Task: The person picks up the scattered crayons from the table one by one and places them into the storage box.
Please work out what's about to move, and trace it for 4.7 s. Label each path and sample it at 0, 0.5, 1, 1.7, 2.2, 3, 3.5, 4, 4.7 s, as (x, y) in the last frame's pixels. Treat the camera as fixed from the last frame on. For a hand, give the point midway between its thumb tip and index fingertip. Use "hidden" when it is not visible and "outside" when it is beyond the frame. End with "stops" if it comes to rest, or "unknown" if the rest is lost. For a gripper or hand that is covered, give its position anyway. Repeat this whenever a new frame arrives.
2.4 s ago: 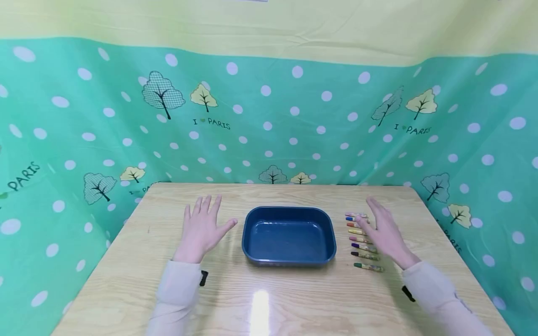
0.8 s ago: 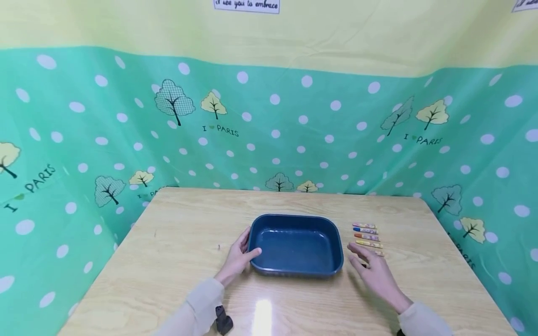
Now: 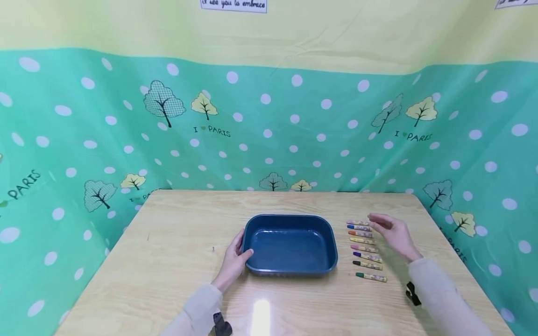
pale peach crayon: (358, 222) (358, 222) (356, 220) (354, 216) (344, 210) (306, 221) (297, 221) (293, 233) (292, 232)
right hand: (369, 221) (362, 217) (356, 222) (353, 217) (343, 211) (305, 222) (294, 222) (290, 236) (288, 231)

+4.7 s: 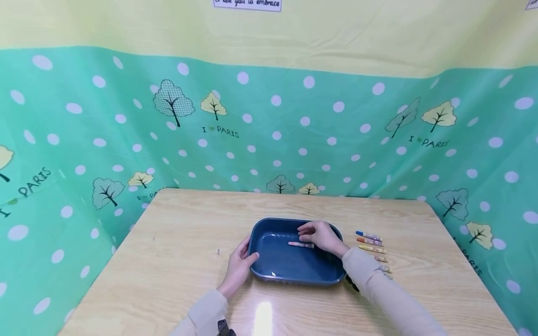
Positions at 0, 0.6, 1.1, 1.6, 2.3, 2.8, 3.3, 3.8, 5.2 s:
blue crayon: (368, 234) (368, 234) (368, 234) (368, 234) (368, 235) (366, 234) (365, 234) (354, 219) (304, 233)
right hand: (295, 236) (301, 225) (336, 215) (362, 224) (368, 232) (363, 235) (362, 234) (351, 220) (300, 235)

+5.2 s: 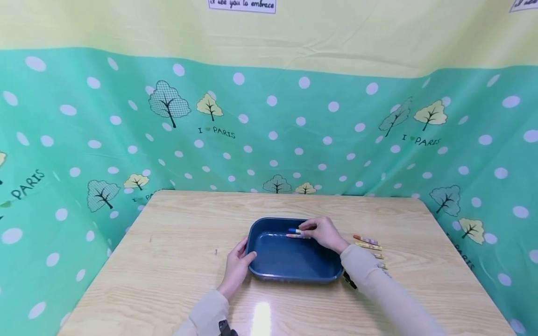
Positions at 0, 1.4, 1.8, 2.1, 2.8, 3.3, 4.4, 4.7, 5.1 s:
blue crayon: (301, 231) (299, 243) stops
orange crayon: (366, 239) (366, 239) (366, 239) (366, 239) (366, 239) (365, 239) (362, 232) (355, 224) (336, 222)
right hand: (298, 234) (295, 233) (304, 220) (327, 213) (361, 230) (363, 235) (358, 232) (353, 223) (333, 221)

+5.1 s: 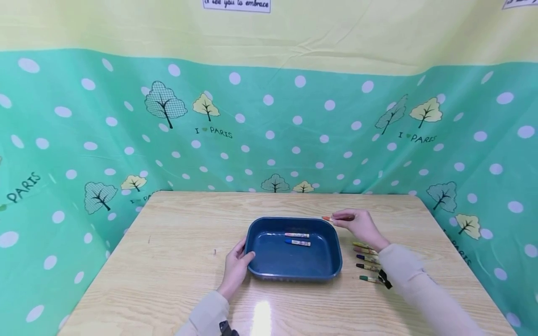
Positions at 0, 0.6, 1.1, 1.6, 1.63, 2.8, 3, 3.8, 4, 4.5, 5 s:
orange crayon: (334, 220) (305, 228) (297, 233) stops
yellow crayon: (363, 245) (363, 245) (363, 245) (363, 245) (363, 245) (363, 245) (363, 245) (366, 245) (365, 244) (364, 242) (362, 230)
right hand: (330, 219) (302, 229) (294, 233) (294, 232) (293, 231) (336, 217) (350, 221) (363, 242) (362, 243) (360, 243) (358, 230)

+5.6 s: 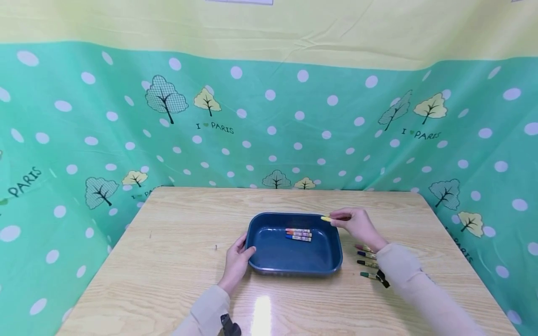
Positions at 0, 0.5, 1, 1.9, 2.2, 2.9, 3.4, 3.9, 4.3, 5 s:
yellow crayon: (333, 220) (309, 228) (298, 235) (300, 245) stops
right hand: (328, 220) (303, 227) (292, 237) (291, 235) (292, 231) (317, 223) (352, 224) (366, 233) (366, 243) (365, 249)

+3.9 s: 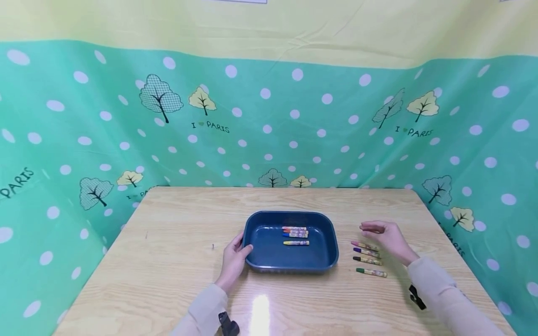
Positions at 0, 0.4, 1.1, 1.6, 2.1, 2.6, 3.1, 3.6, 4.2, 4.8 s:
pink crayon: (364, 245) (363, 244) (363, 244) (364, 233) (349, 219) (319, 221) (303, 228) (295, 230) (295, 236) (294, 237)
right hand: (361, 230) (361, 240) (360, 246) (362, 235) (347, 218) (316, 222) (300, 229) (291, 233) stops

